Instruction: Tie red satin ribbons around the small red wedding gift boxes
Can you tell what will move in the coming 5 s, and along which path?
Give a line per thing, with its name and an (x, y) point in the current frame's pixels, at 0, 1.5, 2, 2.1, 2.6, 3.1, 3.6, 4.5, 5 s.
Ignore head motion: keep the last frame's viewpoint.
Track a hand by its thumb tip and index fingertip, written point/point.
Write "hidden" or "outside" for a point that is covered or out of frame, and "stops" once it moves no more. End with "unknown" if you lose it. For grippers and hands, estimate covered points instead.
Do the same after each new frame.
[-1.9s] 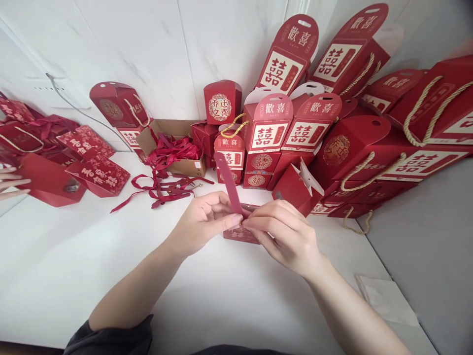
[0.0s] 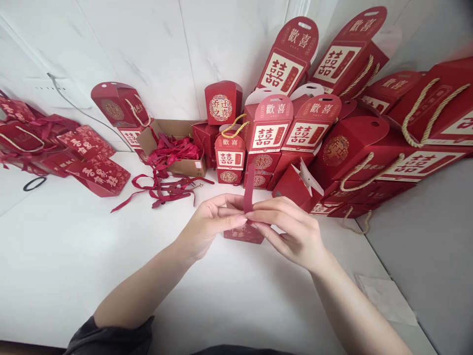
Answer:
red ribbon strap: (249, 187) (249, 191) (252, 198) (249, 198) (249, 194) (245, 191) (238, 216) (260, 228) (252, 212)
left hand: (248, 218)/(249, 205) (241, 228)/(255, 214) (237, 215)/(225, 223) (237, 219)/(226, 224) (237, 221)/(233, 227) (239, 222)/(228, 227) (241, 220)/(229, 228) (241, 221)/(240, 228) (239, 219)/(238, 229)
right hand: (257, 226)/(249, 221) (252, 217)/(249, 217) (247, 217)/(244, 217) (246, 219)/(244, 219) (243, 219)/(241, 220) (244, 220)/(241, 216) (252, 212)/(245, 212) (257, 217)/(259, 239) (251, 226)/(255, 237)

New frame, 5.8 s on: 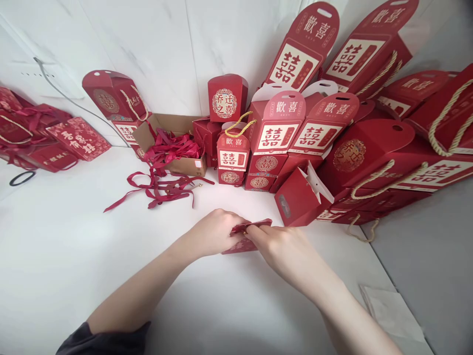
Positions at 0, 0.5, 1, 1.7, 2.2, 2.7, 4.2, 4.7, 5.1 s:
small red floral-patterned gift box: (241, 240) (247, 241) (250, 241) (247, 249) (250, 246) (249, 246) (243, 237) (245, 224) (250, 227)
red ribbon strap: (259, 223) (259, 230) (256, 228) (249, 222) (252, 221) (251, 222) (244, 208) (248, 198) (251, 205)
left hand: (242, 233)/(249, 240) (246, 236)/(240, 242) (252, 235)/(250, 233) (244, 241)/(237, 235) (243, 233)/(238, 228) (243, 234)/(238, 229) (244, 220)/(245, 224) (241, 208)/(239, 216) (246, 216)/(249, 219)
right hand: (268, 235)/(261, 244) (257, 228)/(270, 238) (263, 224)/(261, 228) (264, 212)/(256, 213) (264, 222)/(249, 228) (262, 224)/(249, 230) (251, 219)/(251, 224) (262, 207)/(261, 202) (258, 210)/(256, 214)

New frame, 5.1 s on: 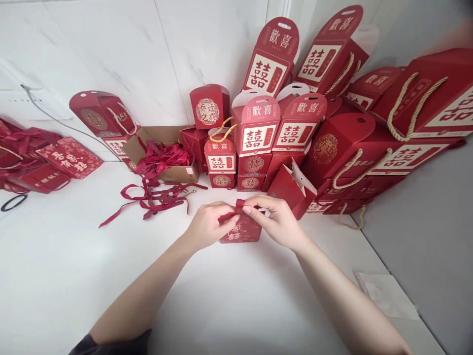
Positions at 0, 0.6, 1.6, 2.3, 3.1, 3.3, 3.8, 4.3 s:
left hand: (236, 216)/(240, 219) (236, 216)/(238, 219) (235, 215)/(238, 219) (240, 221)/(240, 218) (239, 221)/(240, 212) (242, 215)/(243, 216) (245, 222)/(241, 220) (236, 219)/(239, 218)

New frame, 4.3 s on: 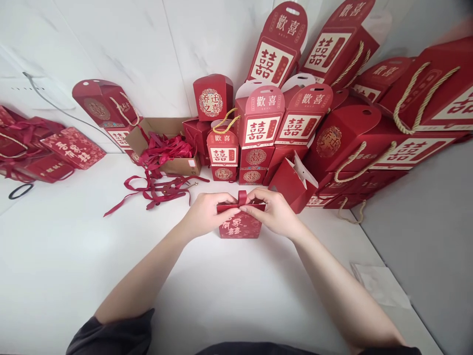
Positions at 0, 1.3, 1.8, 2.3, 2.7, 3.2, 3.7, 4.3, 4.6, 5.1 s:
small red floral-patterned gift box: (240, 223) hidden (51, 199) (33, 184) (47, 189) stops
red ribbon strap: hidden hidden hidden hidden hidden hidden (191, 179) (287, 203) (289, 203) (231, 225)
right hand: (244, 208)/(247, 208) (227, 222)/(228, 230) (226, 223)/(227, 230) (226, 223)/(227, 230) (227, 223)/(228, 230) (227, 223)/(228, 230) (227, 214)/(225, 218) (263, 218)/(263, 216) (272, 211)/(271, 209) (263, 212)/(259, 202)

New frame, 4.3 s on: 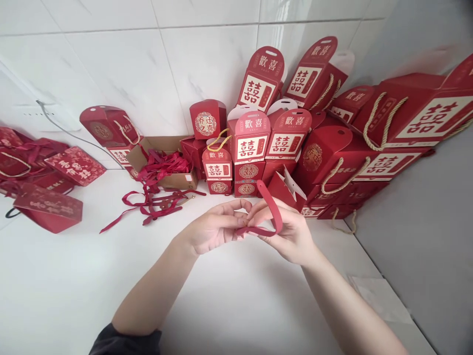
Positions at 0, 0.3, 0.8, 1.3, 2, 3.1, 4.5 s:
red ribbon strap: (275, 217) (277, 217) (223, 240) (227, 246) (234, 240) (265, 200) (279, 214)
small plain red gift box: (286, 190) (286, 190) (286, 190) (286, 190) (286, 190) (265, 196) (258, 232)
left hand: (251, 220)/(254, 213) (241, 213)/(243, 213) (242, 218)/(250, 218) (242, 223)/(238, 236) (244, 209)/(254, 217) (255, 217)/(259, 203) (241, 227)/(245, 226)
right hand: (253, 232)/(253, 230) (261, 225)/(260, 223) (254, 226)/(248, 217) (255, 221)/(247, 221) (260, 219)/(245, 214) (264, 213)/(259, 210) (285, 230)/(284, 233)

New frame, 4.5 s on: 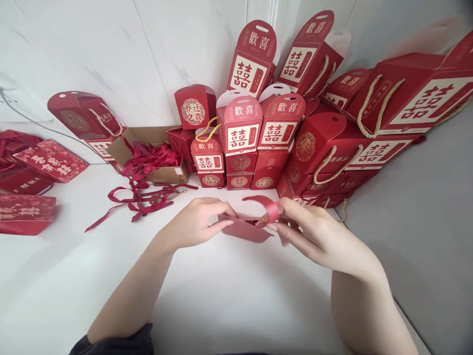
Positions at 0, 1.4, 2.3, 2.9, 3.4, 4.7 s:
red ribbon strap: (269, 207) (255, 196) (229, 210) (236, 203) (249, 199) (241, 198)
small plain red gift box: (248, 227) (232, 224) (233, 231) (231, 232) (238, 234) (237, 233)
left hand: (232, 221)/(235, 220) (230, 212)/(234, 215) (234, 216)/(240, 216) (229, 216)/(233, 221) (239, 218)/(245, 218) (238, 219)/(240, 227)
right hand: (276, 223)/(275, 226) (251, 213)/(251, 212) (252, 215)/(250, 221) (251, 218)/(251, 223) (257, 214)/(259, 213) (254, 213)/(253, 211)

